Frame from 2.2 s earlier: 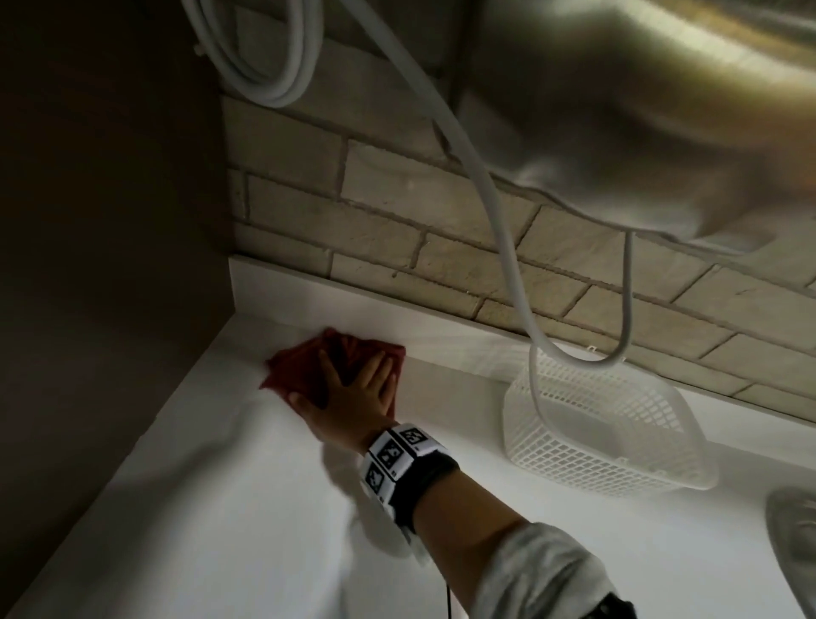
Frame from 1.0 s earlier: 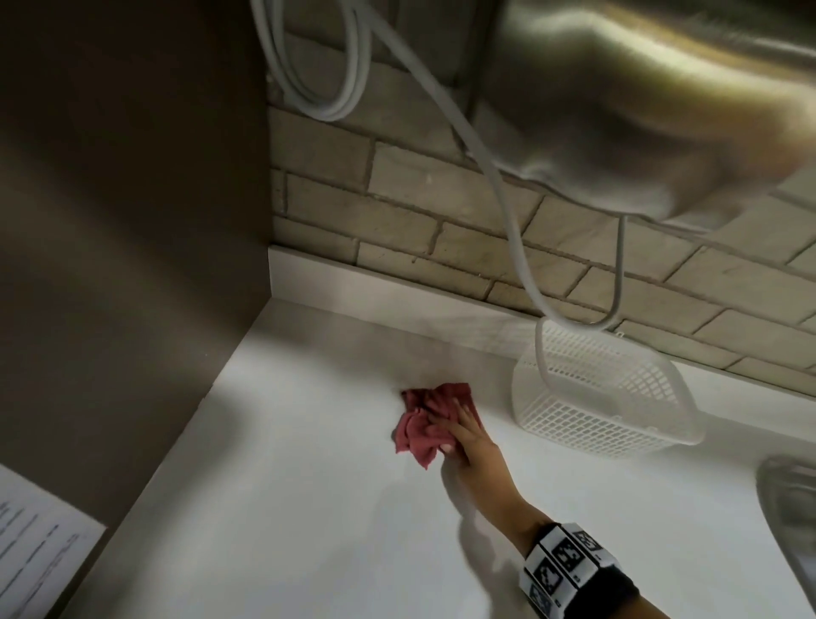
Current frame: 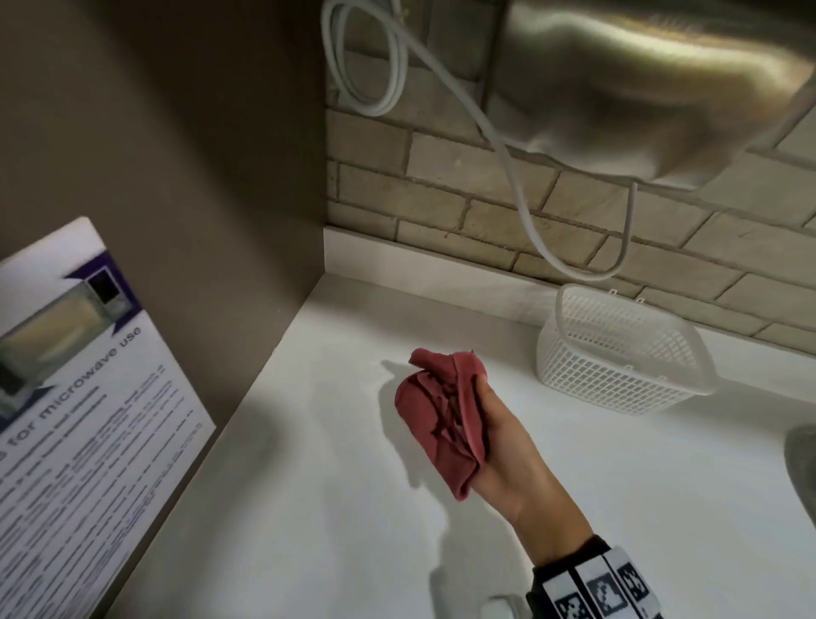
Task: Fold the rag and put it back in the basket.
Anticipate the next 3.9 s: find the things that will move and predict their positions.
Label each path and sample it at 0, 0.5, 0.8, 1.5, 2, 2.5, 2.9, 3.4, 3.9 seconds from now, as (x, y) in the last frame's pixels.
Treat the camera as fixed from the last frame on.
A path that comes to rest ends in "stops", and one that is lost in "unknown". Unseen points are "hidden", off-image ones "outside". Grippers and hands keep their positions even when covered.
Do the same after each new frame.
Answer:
red rag: hidden (410, 423) (409, 421) (393, 394) (390, 385) (411, 391) (411, 390) (405, 380) (408, 384)

